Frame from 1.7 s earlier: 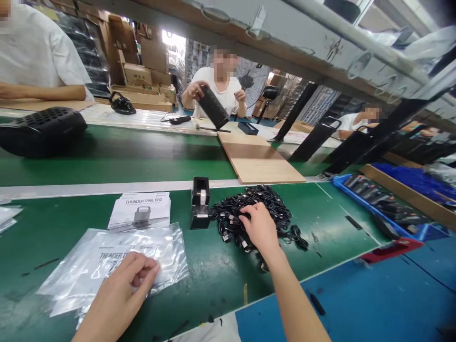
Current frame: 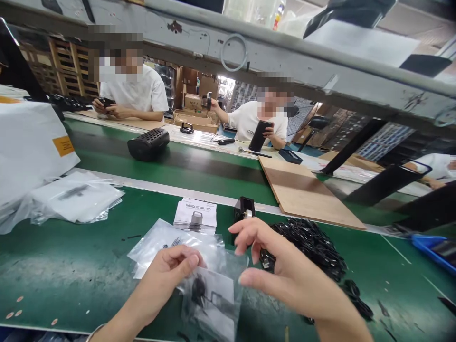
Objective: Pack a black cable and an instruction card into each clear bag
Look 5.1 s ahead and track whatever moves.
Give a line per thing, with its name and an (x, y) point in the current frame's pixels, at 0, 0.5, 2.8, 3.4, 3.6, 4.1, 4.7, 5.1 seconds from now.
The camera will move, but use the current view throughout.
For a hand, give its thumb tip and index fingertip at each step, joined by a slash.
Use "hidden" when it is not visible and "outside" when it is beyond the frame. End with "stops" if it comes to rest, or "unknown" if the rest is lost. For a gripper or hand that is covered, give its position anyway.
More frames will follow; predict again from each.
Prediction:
white instruction card: (212, 299) (206, 285) hidden hidden hidden hidden hidden hidden
clear plastic bag: (212, 293) (208, 273) hidden hidden hidden hidden hidden hidden
coiled black cable: (199, 291) (196, 281) hidden hidden hidden hidden hidden hidden
white instruction card: hidden hidden (197, 210) (222, 283) (246, 286) (237, 268) (227, 300) (219, 281)
left hand: (198, 253)/(200, 267) (192, 243)/(197, 242) (127, 276)/(142, 273) (193, 255)/(192, 258) (197, 262)/(193, 266) (198, 262)/(195, 278) (203, 275)/(200, 275) (205, 273)/(203, 274)
right hand: (236, 281)/(229, 249) (234, 257)/(215, 253) (208, 223)/(207, 221) (242, 280)/(244, 292) (265, 286)/(267, 299) (251, 276)/(252, 292) (241, 301)/(250, 321) (234, 277)/(233, 291)

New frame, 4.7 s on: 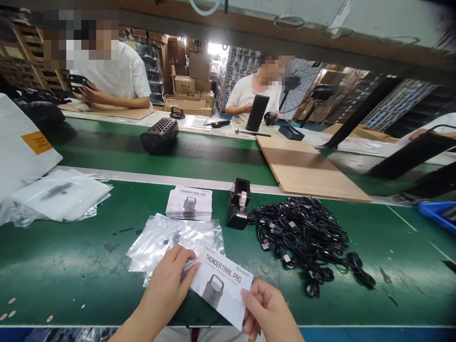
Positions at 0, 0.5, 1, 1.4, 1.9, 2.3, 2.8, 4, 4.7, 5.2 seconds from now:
white instruction card: (221, 285) (212, 267) (216, 269) (164, 253) (167, 253) (167, 253) (168, 257) (201, 263) (202, 248) (199, 249)
clear plastic bag: (182, 247) (178, 245) (181, 244) (177, 250) (175, 253) (178, 253) (178, 253) (190, 262) (199, 259) (197, 259)
coiled black cable: hidden hidden hidden hidden (290, 243) (213, 261) (189, 256) (183, 269) (186, 261) (182, 263)
left hand: (197, 262)/(195, 261) (200, 259)/(199, 260) (198, 255)/(196, 261) (202, 263)/(198, 262) (205, 256)/(200, 263) (201, 252)/(199, 260) (194, 248)/(193, 255) (169, 228)/(183, 218) (191, 238)/(192, 238) (187, 234)/(188, 236)
right hand: (237, 284)/(247, 301) (229, 262)/(230, 274) (233, 262)/(234, 272) (207, 256)/(204, 259) (285, 235)/(286, 237) (221, 266)/(216, 270) (198, 258)/(190, 251) (225, 234)/(209, 239) (238, 217)/(233, 221) (237, 217)/(237, 228)

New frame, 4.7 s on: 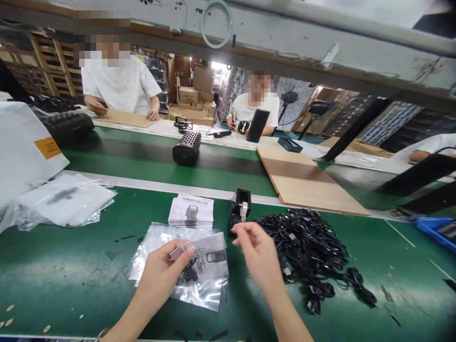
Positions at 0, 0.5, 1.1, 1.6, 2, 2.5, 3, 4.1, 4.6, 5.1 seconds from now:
white instruction card: (204, 257) (201, 259) (195, 253) (103, 337) outside hidden hidden hidden hidden hidden
clear plastic bag: (201, 269) (198, 270) (195, 267) outside outside hidden hidden hidden hidden hidden
coiled black cable: (190, 271) (185, 273) (189, 282) hidden hidden hidden hidden hidden hidden hidden
white instruction card: hidden hidden hidden (191, 207) (185, 213) (172, 249) (187, 236) (184, 215) (245, 281) (238, 287)
clear plastic bag: hidden hidden hidden (182, 277) (182, 277) (182, 277) (182, 277) (182, 277) (179, 257) (175, 257)
piece of clear tape: hidden (239, 224) (195, 252) hidden hidden hidden hidden hidden hidden hidden
left hand: (195, 247)/(196, 247) (190, 243)/(191, 245) (191, 251)/(190, 260) unknown
right hand: (241, 227)/(236, 231) (240, 228)/(240, 238) (197, 253)/(208, 277) (191, 232)/(187, 219) (191, 217)/(193, 220) (189, 238)/(179, 237) (200, 235)/(211, 208) (197, 228)/(193, 215) (257, 286)/(250, 278) (251, 288)/(243, 275)

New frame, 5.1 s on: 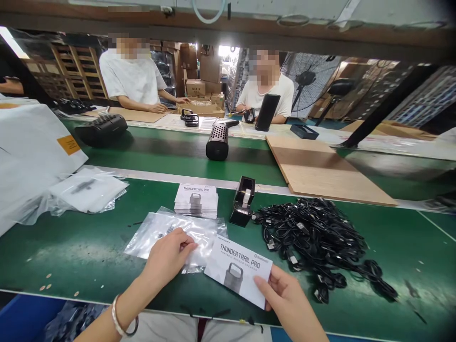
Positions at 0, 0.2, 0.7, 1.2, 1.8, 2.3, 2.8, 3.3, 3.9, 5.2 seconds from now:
white instruction card: (239, 271) (232, 251) (216, 269) (214, 282) (171, 243) (177, 242) (177, 242) (167, 255) (179, 256) (198, 251)
clear plastic bag: (180, 241) (177, 242) (187, 240) (180, 244) (182, 244) (189, 241) (187, 244) (181, 251) (178, 256) (193, 256)
coiled black cable: hidden hidden hidden hidden hidden (266, 213) (213, 262) (200, 244) (175, 252) (189, 259)
left hand: (193, 243)/(192, 252) (192, 244)/(192, 254) (196, 252)/(197, 257) (194, 261)/(196, 265) (202, 256)/(200, 264) (205, 254)/(203, 264) (200, 250)/(200, 260) (199, 258)/(203, 264) (181, 235)/(185, 242) (185, 235)/(191, 232)
right hand: (251, 272)/(245, 260) (242, 258)/(239, 249) (229, 270)/(223, 274) (225, 277)/(221, 281) (221, 246)/(217, 249) (269, 217)/(267, 218) (220, 267)/(216, 276) (210, 245)/(206, 264) unknown

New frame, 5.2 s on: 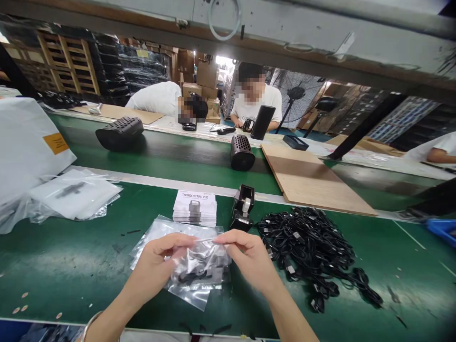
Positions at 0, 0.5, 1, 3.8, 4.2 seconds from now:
white instruction card: (202, 264) (207, 255) (204, 253) hidden hidden
coiled black cable: (194, 274) (201, 268) (198, 267) hidden hidden
piece of clear tape: hidden (252, 215) (238, 222) hidden hidden
left hand: (189, 248)/(195, 244) (201, 243)/(197, 254) (198, 243)/(190, 257) (189, 252)/(193, 256) (192, 255)/(194, 264)
right hand: (227, 243)/(214, 243) (253, 216)/(250, 218) (240, 229)/(239, 235) unknown

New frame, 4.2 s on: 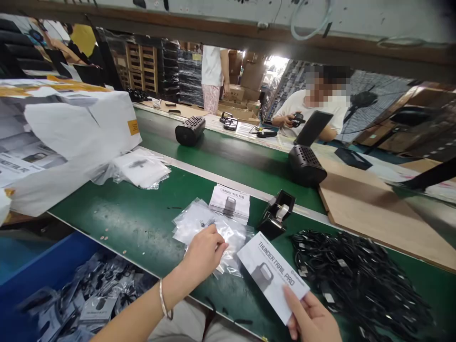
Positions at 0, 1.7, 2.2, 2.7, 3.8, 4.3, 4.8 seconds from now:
white instruction card: (272, 276) hidden (236, 266) (207, 244) (220, 232) stops
clear plastic bag: (214, 237) (192, 259) (197, 267) (194, 244) (248, 232) (253, 233) (240, 231)
coiled black cable: hidden hidden hidden hidden (316, 255) (247, 255) (250, 245)
left hand: (226, 243)/(226, 252) (231, 262)/(230, 262) (243, 280)/(242, 277) (245, 279)/(247, 277) (245, 249)/(240, 258) (244, 251)/(242, 259) (238, 243)/(234, 251)

